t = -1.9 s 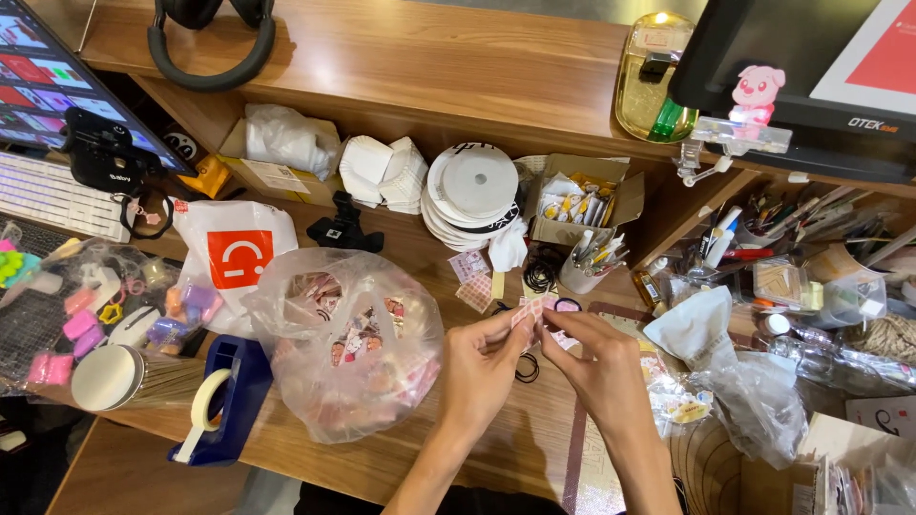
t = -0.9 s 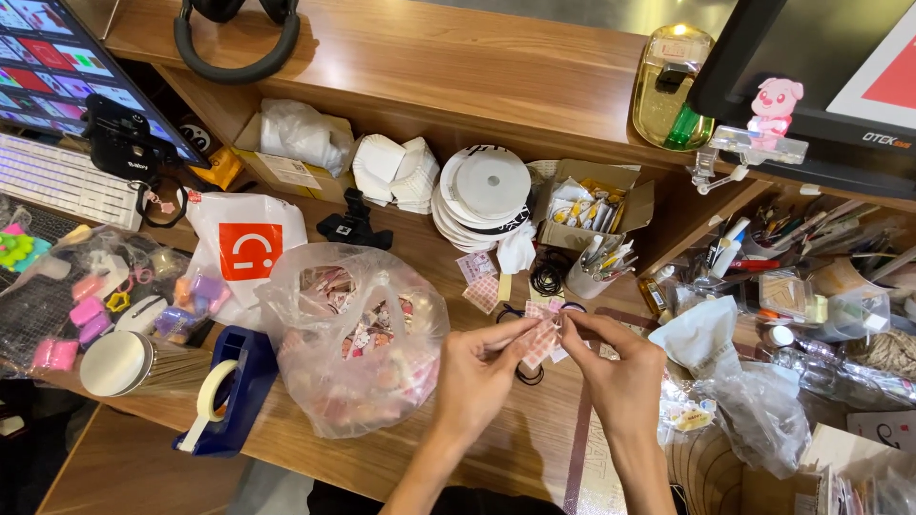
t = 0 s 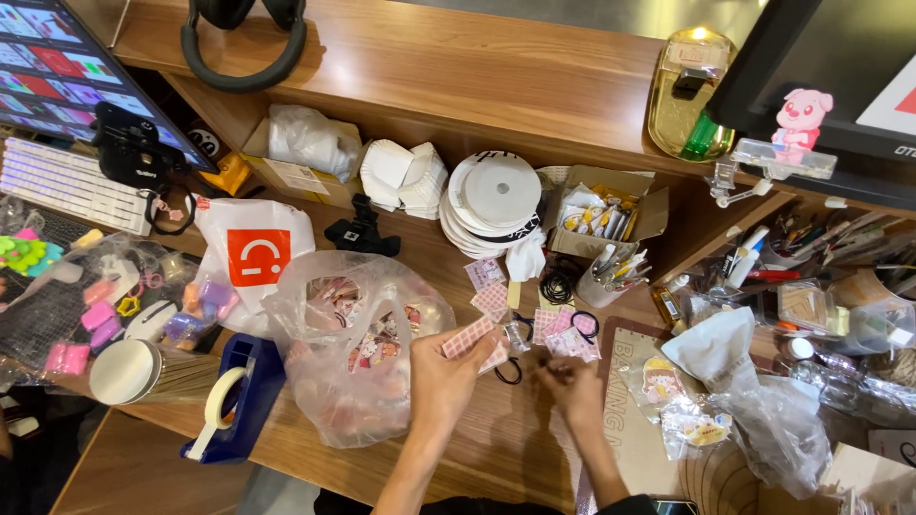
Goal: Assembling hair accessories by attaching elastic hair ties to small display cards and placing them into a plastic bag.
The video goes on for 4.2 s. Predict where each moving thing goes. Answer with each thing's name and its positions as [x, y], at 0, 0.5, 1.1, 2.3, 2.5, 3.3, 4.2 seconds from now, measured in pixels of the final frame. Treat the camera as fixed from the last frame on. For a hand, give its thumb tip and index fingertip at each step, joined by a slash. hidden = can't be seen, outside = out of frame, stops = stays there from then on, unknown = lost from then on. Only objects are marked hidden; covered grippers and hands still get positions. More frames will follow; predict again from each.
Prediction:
pink checkered packet: [471, 340] [473, 348] [489, 349] [508, 361] [509, 359] [538, 355] [526, 360]
black hair tie: [551, 370] [553, 337] [551, 335] [539, 366] [538, 366] hidden hidden
left hand: [494, 342]/[490, 329] [500, 339]/[487, 332] [522, 352]/[513, 324] [538, 390]/[541, 347] [537, 392]/[544, 344] [525, 355]/[521, 331] [524, 360]/[525, 333]
right hand: [543, 372]/[543, 370] [533, 342]/[548, 347] [533, 340]/[543, 322] [513, 369]/[517, 357] [502, 370]/[503, 360] [542, 353]/[525, 343] [558, 345]/[566, 302]

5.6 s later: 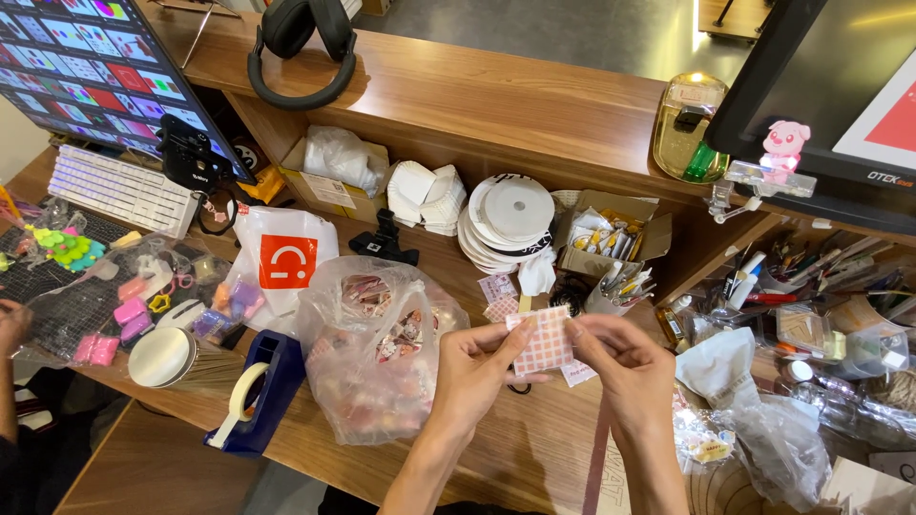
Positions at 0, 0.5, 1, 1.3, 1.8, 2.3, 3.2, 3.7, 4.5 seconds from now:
pink checkered packet: [541, 340] [521, 355] hidden hidden hidden hidden hidden hidden hidden
peach checkered packet: hidden hidden hidden hidden hidden [558, 341] [571, 369] [560, 372] [522, 314]
black hair tie: [520, 383] [520, 383] [519, 382] [510, 379] [559, 321] [587, 333] [595, 376] [583, 376] [574, 346]
left hand: [533, 333]/[540, 321] [529, 347]/[525, 335] [376, 289]/[365, 270] [341, 292]/[353, 270] [367, 324]/[358, 328] [362, 311]/[353, 310] [365, 322]/[374, 333] [407, 263]/[404, 248] [522, 314]/[514, 310]
right hand: [574, 335]/[574, 322] [542, 346]/[541, 338] [517, 382]/[527, 372] [518, 379]/[519, 375] [561, 323]/[569, 316] [580, 325]/[585, 324] [577, 370]/[582, 359] [557, 371]/[578, 372] [529, 358]/[537, 320]

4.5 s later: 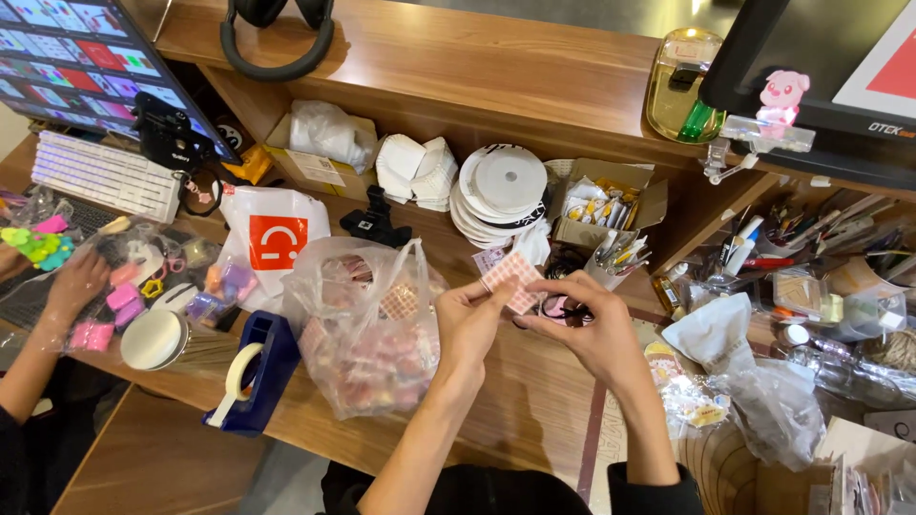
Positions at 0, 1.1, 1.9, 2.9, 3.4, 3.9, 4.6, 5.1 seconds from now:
peach checkered packet: [514, 280] [547, 294] [486, 285] [516, 297] [516, 298] [523, 297] [519, 296] [550, 276]
black hair tie: [565, 308] [624, 298] [554, 329] [560, 274] [553, 265] [564, 272] [568, 287] [594, 285]
left hand: [514, 280]/[507, 277] [540, 310]/[545, 287] [524, 299]/[506, 274] [552, 303]/[539, 279] [561, 306]/[552, 283] [568, 318]/[543, 266] [566, 319]/[552, 268] [572, 296]/[558, 262]
right hand: [522, 324]/[529, 285] [588, 281]/[590, 273] [560, 326]/[554, 312] [549, 291]/[565, 261] [547, 283]/[563, 251] [549, 292]/[568, 248] [557, 299]/[561, 274] [547, 289]/[584, 259]

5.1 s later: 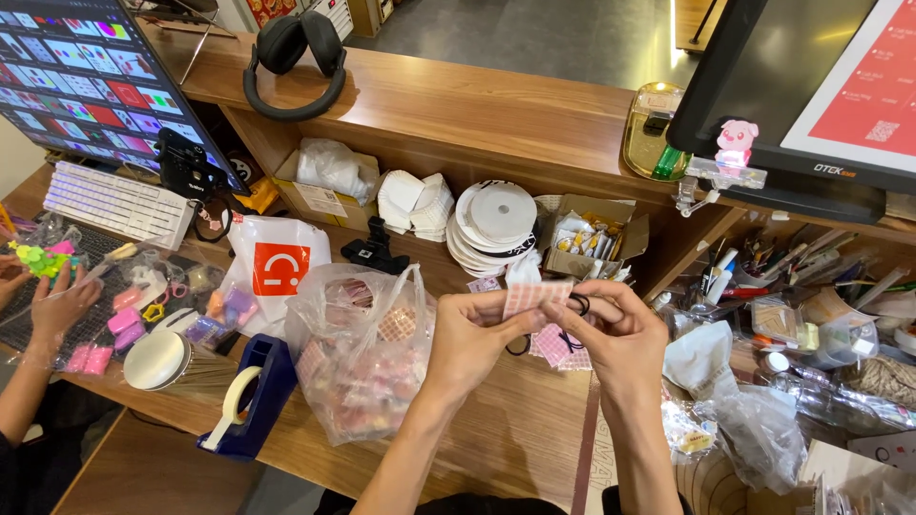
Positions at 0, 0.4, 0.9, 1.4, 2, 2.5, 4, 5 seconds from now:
peach checkered packet: [537, 299] [540, 289] [556, 289] [549, 294] [534, 319] [541, 318] [483, 332] [391, 311]
left hand: [557, 317]/[544, 287] [560, 303]/[551, 284] [561, 313]/[553, 277] [531, 299]/[525, 275] [555, 331]/[553, 300] [551, 329]/[548, 300] [475, 326]/[483, 329] [369, 427]/[363, 397]
right hand: [535, 310]/[568, 284] [545, 307]/[555, 297] [553, 294]/[551, 291] [534, 319]/[530, 294] [562, 315]/[579, 269] [578, 298]/[569, 296] [506, 328]/[505, 323] [399, 328]/[403, 309]

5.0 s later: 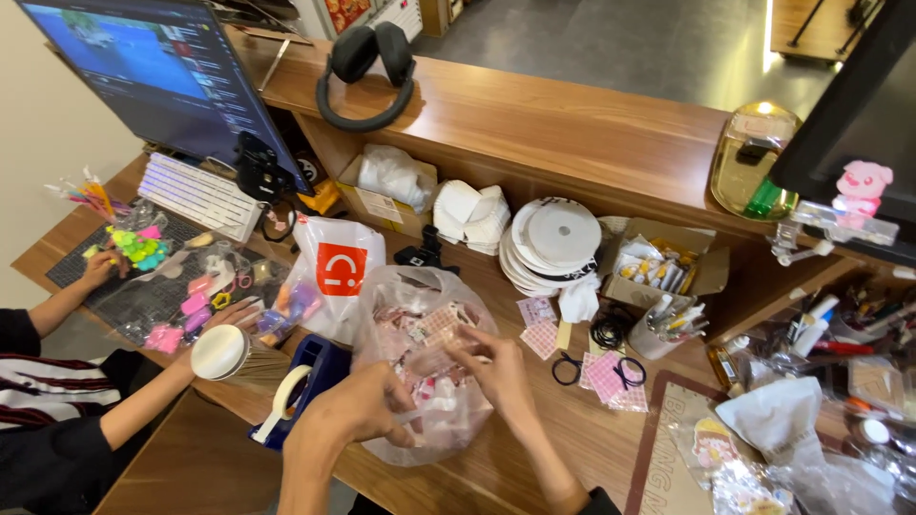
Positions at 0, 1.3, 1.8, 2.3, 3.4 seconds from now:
peach checkered packet: [441, 332] [580, 432] stops
bright pink gingham packet: [604, 375] [570, 373] [557, 365] [560, 376] [565, 350]
dark navy hair tie: [630, 373] [575, 371] [586, 370] [582, 350] [618, 343]
left hand: [410, 450]/[406, 417] [563, 359]/[558, 352] [555, 370]/[546, 352] [571, 372]/[565, 336] [559, 355]/[561, 332]
right hand: [447, 348]/[452, 327] [549, 390]/[567, 356] [583, 369]/[587, 358] [570, 364]/[572, 351] [606, 349]/[615, 341]

